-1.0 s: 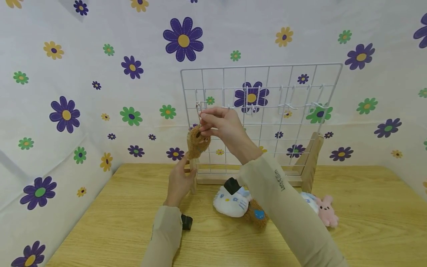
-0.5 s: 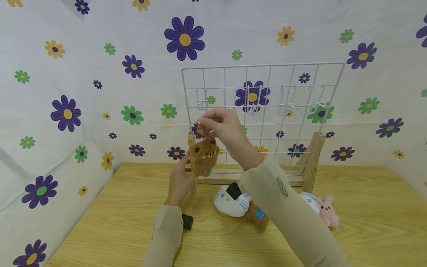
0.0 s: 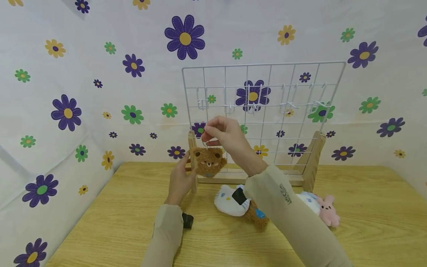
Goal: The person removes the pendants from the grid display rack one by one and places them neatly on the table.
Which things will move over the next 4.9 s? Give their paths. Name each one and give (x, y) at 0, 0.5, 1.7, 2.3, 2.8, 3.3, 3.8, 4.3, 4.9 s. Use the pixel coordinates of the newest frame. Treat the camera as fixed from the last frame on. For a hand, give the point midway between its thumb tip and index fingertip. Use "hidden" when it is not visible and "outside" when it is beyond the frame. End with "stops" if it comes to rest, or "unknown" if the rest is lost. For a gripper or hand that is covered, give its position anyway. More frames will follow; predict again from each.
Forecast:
brown plush bear pendant: (209, 162) (209, 167) (209, 186) (209, 195) (208, 198) (209, 204) (207, 201) (205, 199) (203, 204)
right hand: (206, 129) (208, 134) (210, 152) (209, 162) (207, 166) (206, 171) (202, 165) (200, 164) (199, 171)

